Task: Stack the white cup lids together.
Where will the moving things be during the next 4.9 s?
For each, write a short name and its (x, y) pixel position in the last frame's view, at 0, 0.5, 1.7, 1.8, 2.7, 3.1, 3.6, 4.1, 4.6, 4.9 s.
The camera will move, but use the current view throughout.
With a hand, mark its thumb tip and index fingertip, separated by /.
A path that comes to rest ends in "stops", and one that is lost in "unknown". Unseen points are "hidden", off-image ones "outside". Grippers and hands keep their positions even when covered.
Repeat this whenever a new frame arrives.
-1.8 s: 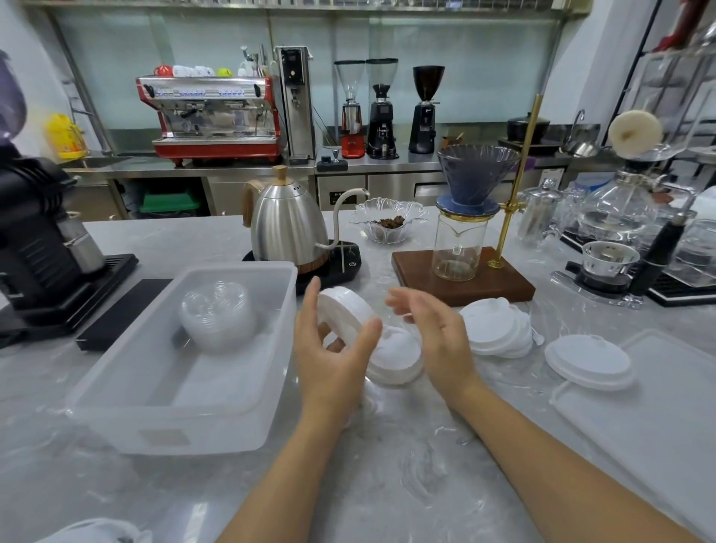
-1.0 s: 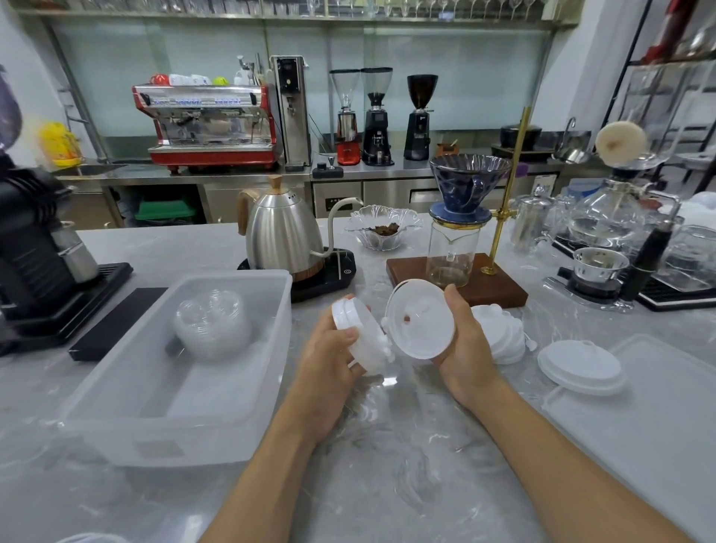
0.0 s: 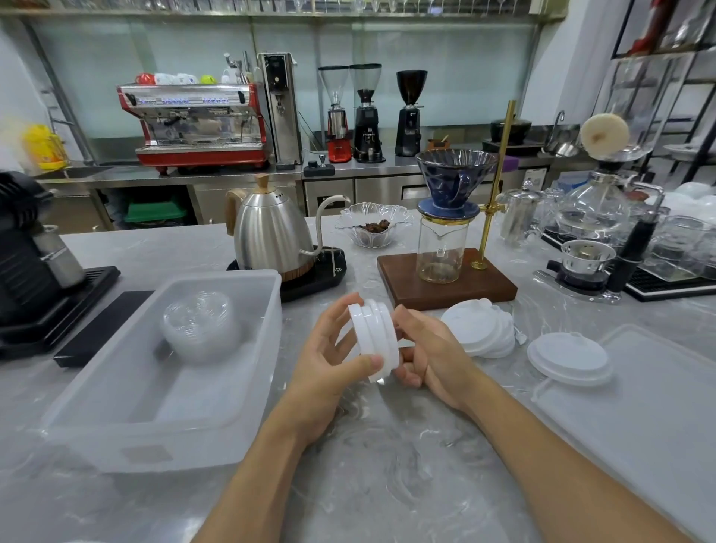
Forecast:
stack of white cup lids: (370, 339) (378, 346) (336, 346) (339, 348) (343, 346) (339, 346) (351, 353) (350, 354) (350, 355) (355, 360)
white cup lid: (470, 324) (470, 324) (470, 324) (470, 324) (456, 301) (366, 340) (358, 349) (358, 349) (363, 351) hidden
left hand: (381, 365)/(364, 300) (388, 350)/(367, 298) (361, 325)/(376, 329) (355, 325)/(370, 326) (319, 302)/(356, 317) (320, 301)/(376, 314) (339, 300)/(386, 326) (348, 306)/(371, 305) (341, 304)/(386, 314) (343, 310)/(370, 311)
right hand: (390, 308)/(378, 329) (384, 320)/(378, 336) (354, 327)/(348, 343) (362, 321)/(357, 333) (434, 317)/(444, 264) (351, 321)/(358, 314) (336, 328)/(354, 314) (338, 354)/(356, 320) (337, 379)/(351, 320) (330, 343)/(372, 341)

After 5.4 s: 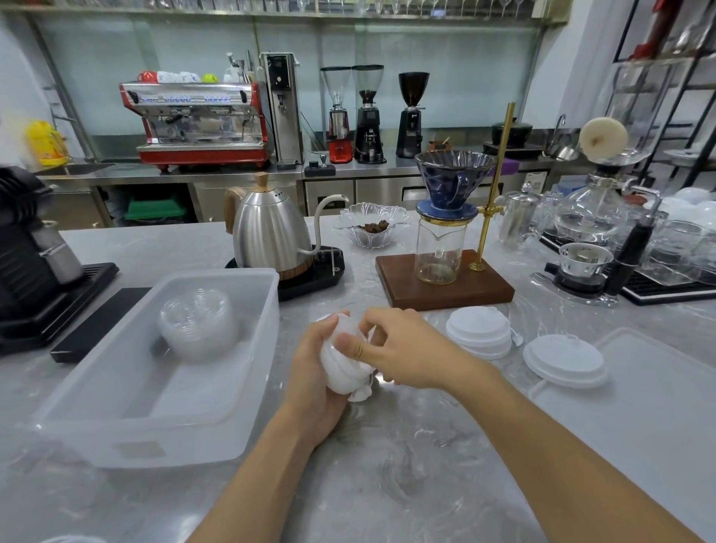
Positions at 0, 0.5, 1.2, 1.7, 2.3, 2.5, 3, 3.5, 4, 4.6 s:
white cup lid: (479, 325) (479, 325) (471, 327) (438, 295) (340, 340) (337, 340) (351, 347) hidden hidden hidden
white cup lid: (482, 346) (482, 346) (482, 346) (482, 346) (482, 346) (482, 346) (482, 346) (477, 338) (475, 335) (440, 311)
left hand: (346, 317)/(362, 318) (345, 322)/(366, 319) (343, 325)/(364, 309) (344, 324)/(357, 307) (330, 304)/(360, 309) (330, 301)/(368, 307) (339, 301)/(364, 304) (341, 315)/(361, 314) (349, 317)/(362, 312) (342, 314)/(362, 311)
right hand: (329, 336)/(360, 344) (463, 323)/(471, 282) (464, 340)/(462, 293) (426, 310)/(422, 264) (334, 352)/(332, 307) (339, 353)/(332, 303) (334, 347)/(360, 329) (381, 308)/(377, 300) (467, 343)/(462, 304) (426, 308)/(432, 280)

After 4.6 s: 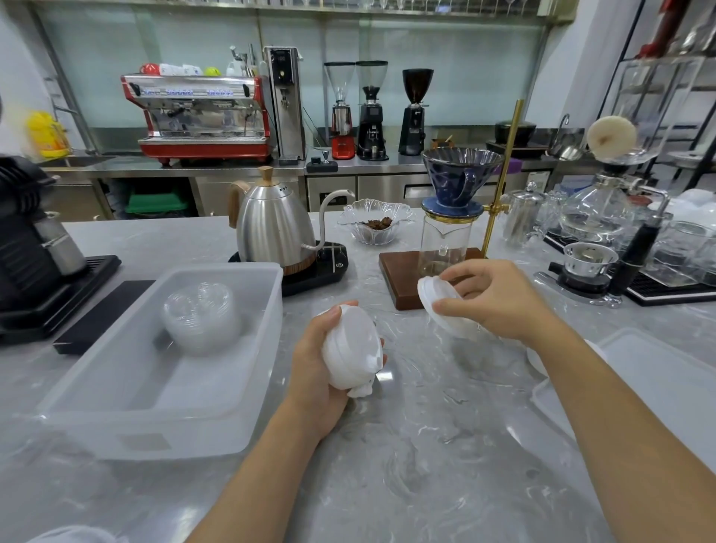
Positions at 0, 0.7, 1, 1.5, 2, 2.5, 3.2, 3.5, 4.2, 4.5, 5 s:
white cup lid: (449, 308) (378, 333) (371, 342) (373, 344) hidden hidden hidden hidden hidden hidden hidden
white cup lid: (538, 360) (538, 360) (538, 360) (538, 360) (538, 360) (538, 360) (513, 307) (427, 334) (385, 350) stops
left hand: (348, 310)/(367, 307) (346, 306)/(377, 320) (344, 304)/(372, 319) (350, 296)/(385, 312) (365, 309)/(378, 318) (360, 317)/(380, 319) (360, 315)/(379, 318) (357, 309)/(386, 325) (359, 305)/(390, 320) (376, 317)/(392, 334) (364, 307)/(393, 324)
right hand: (431, 305)/(438, 277) (361, 319)/(373, 302) (350, 329)/(368, 308) (345, 334)/(368, 309) (345, 349)/(367, 313) (489, 327)/(501, 288) (462, 302)/(463, 268) (382, 303)/(400, 302) (356, 295)/(386, 344) (362, 289)/(382, 341) (358, 289)/(381, 332)

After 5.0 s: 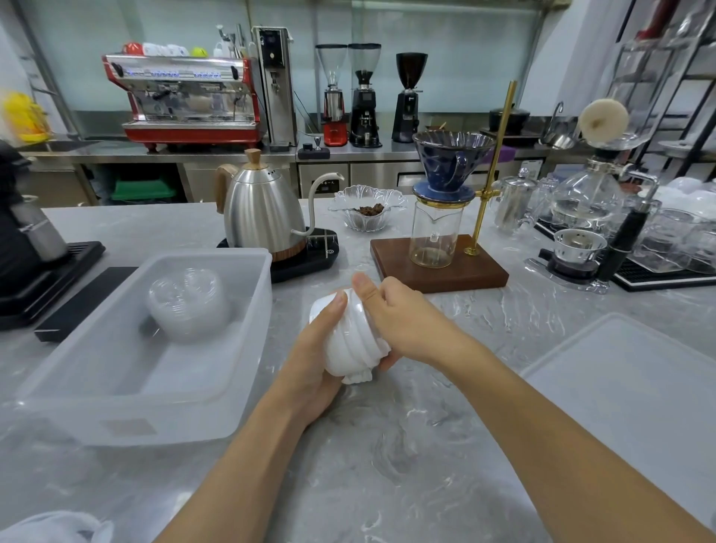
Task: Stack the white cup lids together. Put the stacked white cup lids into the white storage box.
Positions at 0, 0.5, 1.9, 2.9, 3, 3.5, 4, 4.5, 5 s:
stack of white cup lids: (350, 335) (343, 334) (345, 331) (352, 289) (282, 249) (166, 289) (206, 306) (209, 308) (183, 324)
left hand: (353, 292)/(383, 309) (334, 287)/(378, 305) (340, 299)/(380, 306) (358, 281)/(332, 268) (294, 245)/(264, 237) (181, 284)/(160, 273) (237, 290)/(185, 290) (199, 301)/(183, 310) (27, 322)/(40, 323)
right hand: (347, 274)/(371, 317) (353, 283)/(367, 309) (353, 304)/(339, 309) (401, 265)/(344, 291) (381, 283)/(349, 306) (256, 283)/(237, 264) (233, 313)/(235, 300) (228, 321)/(232, 300) (212, 314)/(212, 286)

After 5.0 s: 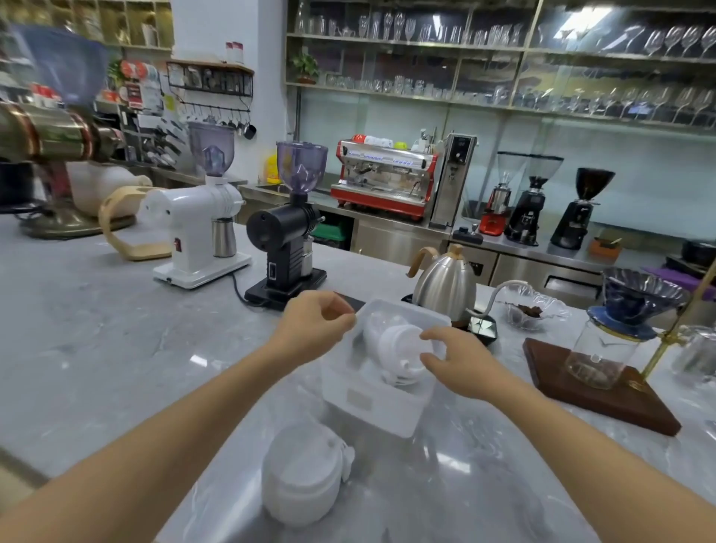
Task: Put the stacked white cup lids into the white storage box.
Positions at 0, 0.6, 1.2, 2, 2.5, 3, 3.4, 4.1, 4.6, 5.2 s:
stack of white cup lids: (405, 350) (403, 361) (403, 361) (403, 361) (403, 361) (392, 357) (388, 352) (401, 334) (396, 356) (401, 366)
stack of white cup lids: (303, 472) (303, 472) (323, 415) (389, 338) (379, 352) (367, 365) (365, 374) (370, 379) stops
left hand: (348, 319)/(353, 322) (298, 529)/(291, 445) (313, 473)/(307, 384) (379, 325)/(384, 316) (359, 347)/(385, 342) (386, 346)/(359, 358) (378, 344)/(360, 364) (373, 355)/(364, 367) (367, 363)/(368, 370) (365, 357)/(369, 365)
right hand: (422, 352)/(420, 332) (322, 536)/(333, 428) (327, 475)/(338, 383) (416, 337)/(402, 320) (410, 357)/(394, 310) (396, 386)/(382, 319) (394, 380)/(383, 329) (410, 362)/(393, 312) (418, 380)/(380, 342) (427, 384)/(384, 352)

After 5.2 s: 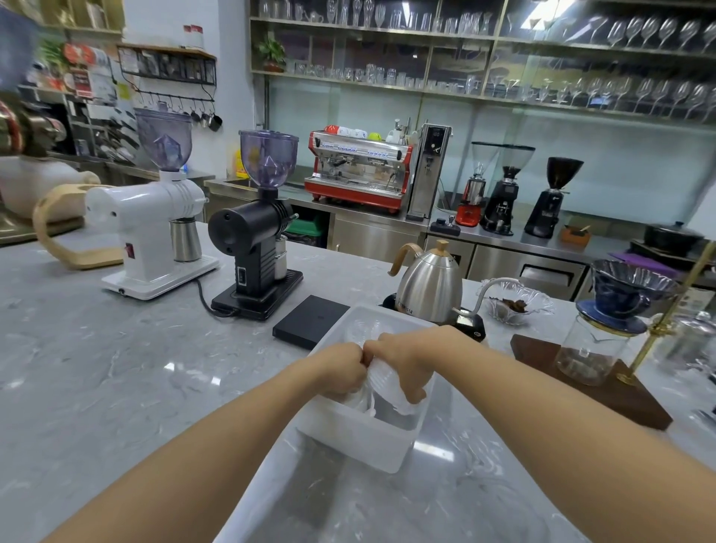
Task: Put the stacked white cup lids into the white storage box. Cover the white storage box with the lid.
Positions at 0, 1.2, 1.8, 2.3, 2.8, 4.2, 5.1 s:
stack of white cup lids: (390, 383) (391, 396) (395, 400) stops
stack of white cup lids: (354, 399) (349, 396) (350, 394) (340, 387) (330, 379) stops
translucent white storage box lid: hidden hidden hidden outside outside outside (425, 312)
left hand: (349, 370)/(353, 379) (353, 367)/(353, 367) (352, 363)/(353, 369) (490, 342)/(487, 350) (683, 493)/(684, 494) (669, 504)/(695, 509) (367, 289)/(381, 277)
right hand: (419, 398)/(370, 363) (394, 397)/(372, 367) (382, 394)/(378, 365) (576, 364)/(564, 349) outside outside (485, 350)/(496, 368)

